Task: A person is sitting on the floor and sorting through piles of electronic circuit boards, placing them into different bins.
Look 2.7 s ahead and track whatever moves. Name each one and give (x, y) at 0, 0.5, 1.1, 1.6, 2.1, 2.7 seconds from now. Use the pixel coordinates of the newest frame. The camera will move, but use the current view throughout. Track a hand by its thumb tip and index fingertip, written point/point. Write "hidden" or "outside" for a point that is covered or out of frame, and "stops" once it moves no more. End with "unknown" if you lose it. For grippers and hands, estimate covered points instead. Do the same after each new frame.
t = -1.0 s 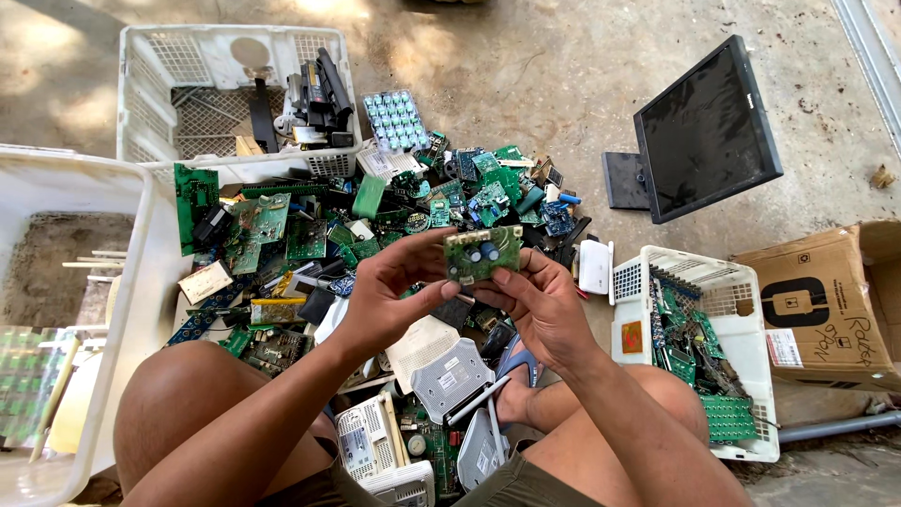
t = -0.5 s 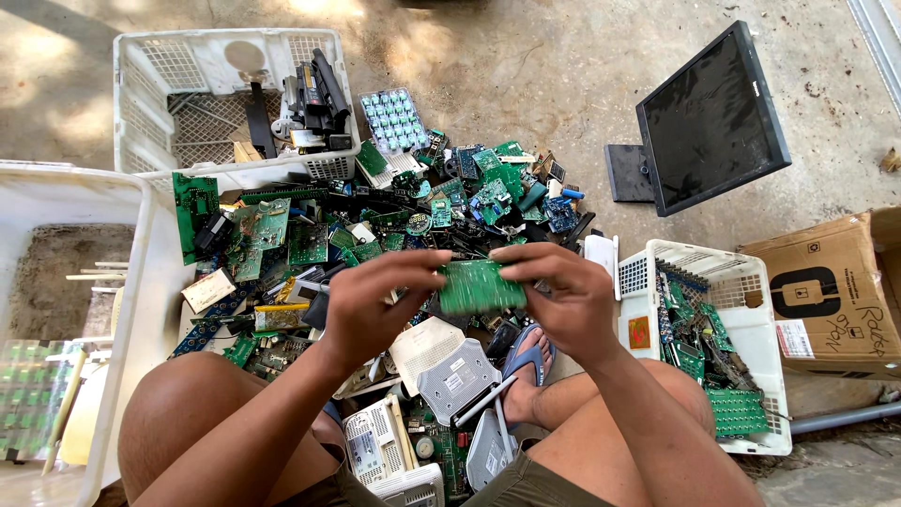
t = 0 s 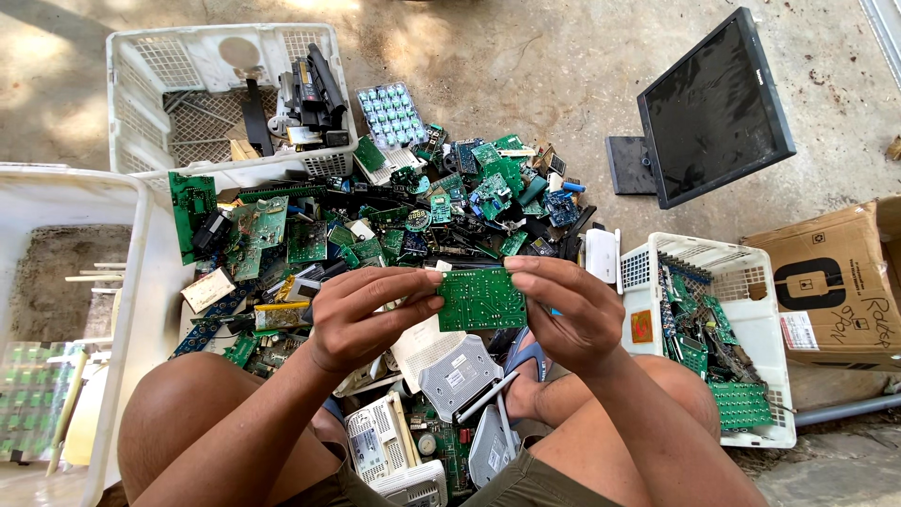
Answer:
small green circuit board with capacitors: (480, 300) (476, 253) (475, 256) (475, 255) (455, 259) (468, 255)
left hand: (420, 293)/(441, 310) (436, 276)/(428, 234) (432, 268)/(429, 231) (445, 287)/(432, 228) (436, 285)/(412, 214) (444, 286)/(430, 229)
right hand: (517, 281)/(507, 283) (512, 277)/(522, 227) (504, 294)/(522, 231) (497, 285)/(515, 222) (479, 300)/(491, 240) (499, 271)/(501, 216)

